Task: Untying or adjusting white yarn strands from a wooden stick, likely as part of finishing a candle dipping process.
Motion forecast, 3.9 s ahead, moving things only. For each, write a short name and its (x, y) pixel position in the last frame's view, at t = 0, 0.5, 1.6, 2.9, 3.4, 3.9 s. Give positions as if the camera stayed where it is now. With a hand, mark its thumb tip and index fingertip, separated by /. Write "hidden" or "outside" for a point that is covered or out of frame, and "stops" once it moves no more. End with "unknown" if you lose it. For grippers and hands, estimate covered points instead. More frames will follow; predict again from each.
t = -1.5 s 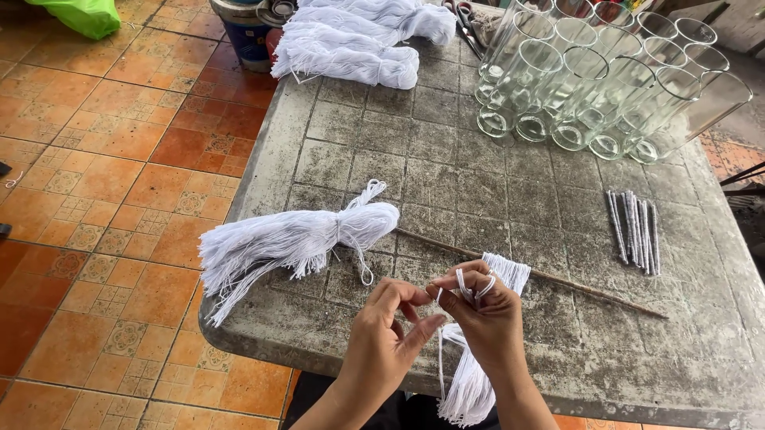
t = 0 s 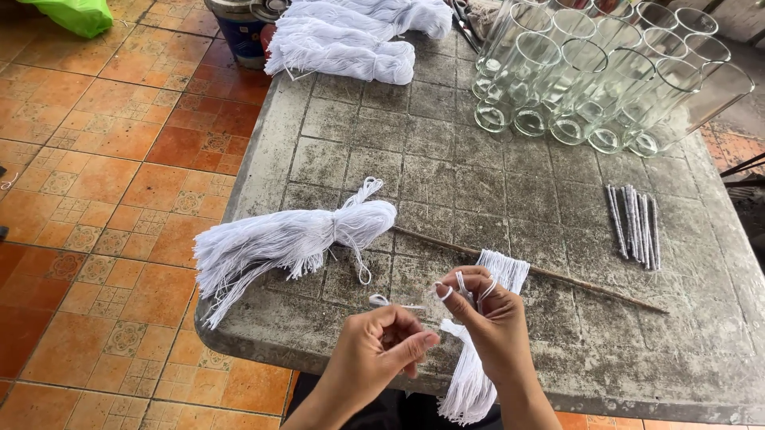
small bunch of white yarn strands: (458, 290) (446, 294) (430, 300) (439, 297) (425, 305) (461, 308)
left hand: (433, 340)/(425, 342) (420, 299)/(425, 289) (405, 287)/(399, 282) (409, 322)/(408, 318) (420, 295)/(424, 280) (434, 337)/(446, 352)
right hand: (441, 294)/(440, 290) (437, 304)/(435, 301) (431, 304)/(429, 302) (415, 302)/(424, 302) (442, 301)/(423, 309) (534, 269)/(485, 256)

